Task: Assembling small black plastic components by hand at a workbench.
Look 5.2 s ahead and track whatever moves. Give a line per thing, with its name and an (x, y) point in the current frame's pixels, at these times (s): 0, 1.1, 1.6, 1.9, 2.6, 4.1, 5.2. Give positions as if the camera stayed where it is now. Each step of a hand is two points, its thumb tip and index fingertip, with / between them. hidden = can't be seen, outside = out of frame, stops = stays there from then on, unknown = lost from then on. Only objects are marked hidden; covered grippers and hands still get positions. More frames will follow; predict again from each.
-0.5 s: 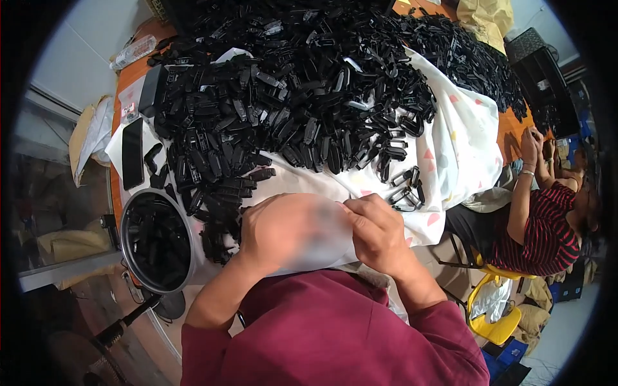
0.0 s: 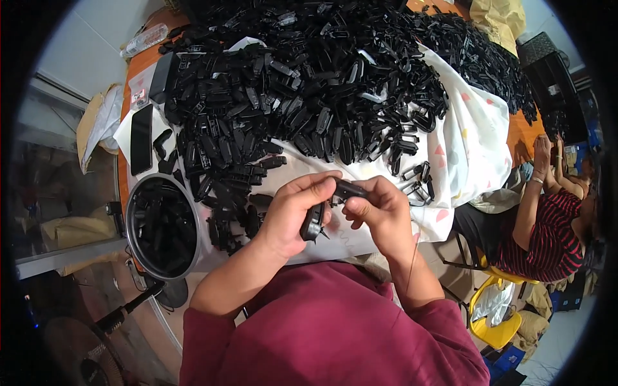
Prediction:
black plastic clip assembly: (349, 191) (267, 162) (272, 149) (272, 149) (272, 149) hidden hidden
black plastic shell: hidden hidden (300, 188) (315, 197) (322, 200) (331, 187) (285, 168)
black plastic loop frame: (412, 173) (404, 168) (367, 181) (342, 202) (337, 202) hidden hidden
left hand: (326, 180)/(340, 177) (267, 168)/(268, 159) (299, 199)/(298, 177) (316, 211)/(310, 187) (325, 221)/(324, 196) (329, 199)/(327, 180) (296, 166)/(301, 155)
right hand: (348, 202)/(350, 189) (413, 175)/(411, 167) (364, 182)/(367, 184) (357, 199)/(346, 196) (346, 202)/(341, 199) (370, 175)/(376, 156) (330, 217)/(336, 205)

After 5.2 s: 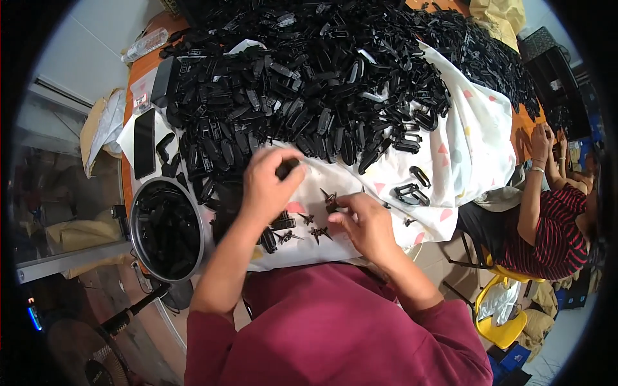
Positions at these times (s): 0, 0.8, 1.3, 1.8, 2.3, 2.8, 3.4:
black plastic shell: hidden hidden (298, 169) (298, 194) (301, 203) (301, 210) (308, 211)
black plastic loop frame: hidden hidden (337, 160) (333, 179) (335, 190) (336, 206) (339, 209)
left hand: (298, 166)/(303, 156) (307, 189)/(306, 176) (291, 189)/(294, 167) (322, 202)/(316, 180) (326, 222)/(322, 192) (329, 225)/(323, 198) (339, 229)/(331, 201)
right hand: (333, 218)/(339, 205) (349, 180)/(352, 169) (349, 178)/(343, 157) (336, 184)/(339, 173) (352, 184)/(346, 181) (353, 202)/(349, 201) (352, 208)/(350, 203)

